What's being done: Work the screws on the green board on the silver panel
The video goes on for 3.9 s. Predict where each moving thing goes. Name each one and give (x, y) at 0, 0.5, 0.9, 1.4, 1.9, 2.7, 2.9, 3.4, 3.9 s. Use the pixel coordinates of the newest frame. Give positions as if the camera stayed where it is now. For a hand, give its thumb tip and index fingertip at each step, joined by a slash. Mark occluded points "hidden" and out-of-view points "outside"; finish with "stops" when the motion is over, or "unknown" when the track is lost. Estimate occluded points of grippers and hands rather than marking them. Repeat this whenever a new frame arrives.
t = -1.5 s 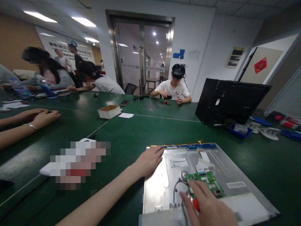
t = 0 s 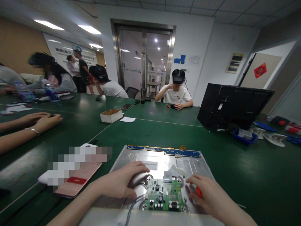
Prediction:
orange and black screwdriver: (198, 191) (193, 190) (192, 191) (195, 193) (193, 174) (163, 161) (154, 162) (169, 165) (184, 167)
left hand: (134, 199)/(149, 174) (135, 198)/(145, 184) (136, 194)/(144, 184) (140, 180)/(141, 183) (142, 164)/(144, 167) (147, 168)/(147, 166) (140, 180)/(140, 177) (132, 199)/(135, 192) (140, 190)/(137, 186)
right hand: (194, 195)/(185, 187) (186, 192)/(182, 195) (185, 192)/(182, 193) (188, 197)/(186, 201) (191, 175)/(183, 172) (162, 163)/(158, 164) (154, 165)/(150, 166) (164, 166)/(161, 163) (180, 162)/(177, 163)

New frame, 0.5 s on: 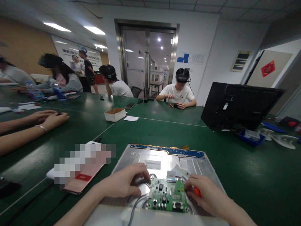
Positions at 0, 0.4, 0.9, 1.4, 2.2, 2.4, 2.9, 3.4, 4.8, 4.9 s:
orange and black screwdriver: (197, 191) (196, 191) (199, 194) (197, 174) (166, 161) (157, 161) (172, 164) (187, 167) (203, 164) (198, 166)
left hand: (138, 197)/(148, 183) (139, 193)/(147, 183) (143, 179)/(144, 182) (145, 163)/(147, 166) (150, 167)/(150, 165) (143, 179)/(143, 176) (135, 197)/(138, 191) (143, 188)/(140, 184) (153, 169)/(154, 160) (154, 168)/(154, 160)
right hand: (190, 192)/(186, 195) (189, 193)/(185, 193) (191, 198)/(189, 201) (195, 175)/(187, 172) (165, 163)/(161, 163) (157, 164)/(153, 165) (167, 165)/(164, 163) (183, 162)/(180, 163) (203, 149)/(199, 157) (200, 151)/(197, 159)

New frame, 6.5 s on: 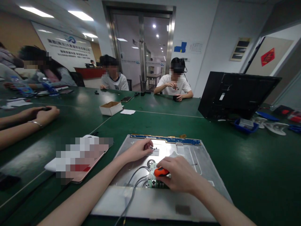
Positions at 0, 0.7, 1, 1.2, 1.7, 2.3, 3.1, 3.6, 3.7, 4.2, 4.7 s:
orange and black screwdriver: (161, 172) (165, 164) (168, 155) (168, 159) (165, 176) (164, 175) (198, 141) (189, 149) stops
green circuit board: (160, 179) (163, 170) (162, 160) (164, 166) (158, 176) (157, 177) (165, 176) stops
left hand: (153, 151)/(152, 149) (152, 151)/(152, 150) (153, 150)/(152, 149) (153, 151)/(152, 150) (153, 151)/(152, 150) (152, 151)/(152, 150) (152, 151)/(151, 152) (149, 149)/(151, 151) (148, 149)/(151, 150) (147, 148)/(149, 149) (151, 165)/(150, 164)
right hand: (161, 177)/(159, 170) (166, 167)/(166, 162) (167, 156)/(169, 154) (165, 164)/(168, 160) (160, 190)/(166, 176) (159, 196)/(158, 168) (190, 134)/(182, 140) (188, 135)/(179, 148) stops

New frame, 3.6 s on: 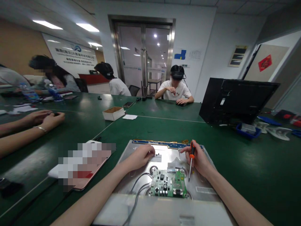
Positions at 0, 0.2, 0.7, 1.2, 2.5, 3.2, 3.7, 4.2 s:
left hand: (151, 154)/(153, 157) (151, 154)/(153, 156) (150, 154)/(152, 154) (154, 171)/(153, 170) (153, 174)/(155, 173) (153, 172)/(154, 171) stops

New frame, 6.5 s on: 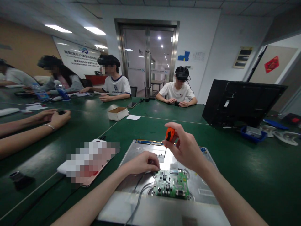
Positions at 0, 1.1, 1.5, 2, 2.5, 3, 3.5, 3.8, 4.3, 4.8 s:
orange and black screwdriver: (169, 138) (168, 140) (168, 140) (168, 139) (168, 141) (164, 146) (162, 148) stops
right hand: (165, 141)/(165, 128) (165, 146)/(162, 131) (165, 146)/(162, 131) (164, 145)/(164, 131) (166, 145)/(165, 134) (162, 150)/(160, 140) (159, 154)/(157, 144) (159, 155)/(156, 143) (164, 154)/(158, 145) (162, 153)/(157, 143)

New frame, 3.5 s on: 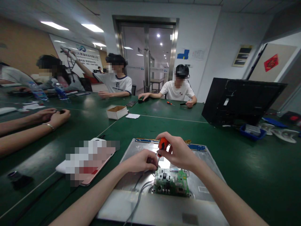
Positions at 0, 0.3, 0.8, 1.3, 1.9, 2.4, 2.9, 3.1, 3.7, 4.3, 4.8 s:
right hand: (159, 152)/(157, 142) (159, 153)/(156, 141) (163, 153)/(157, 143) (162, 151)/(157, 141) (161, 151)/(156, 141) (161, 151)/(156, 140) (162, 150)/(154, 135) (159, 151)/(155, 139) (160, 151)/(156, 143) (157, 155)/(158, 150) (159, 153)/(161, 148)

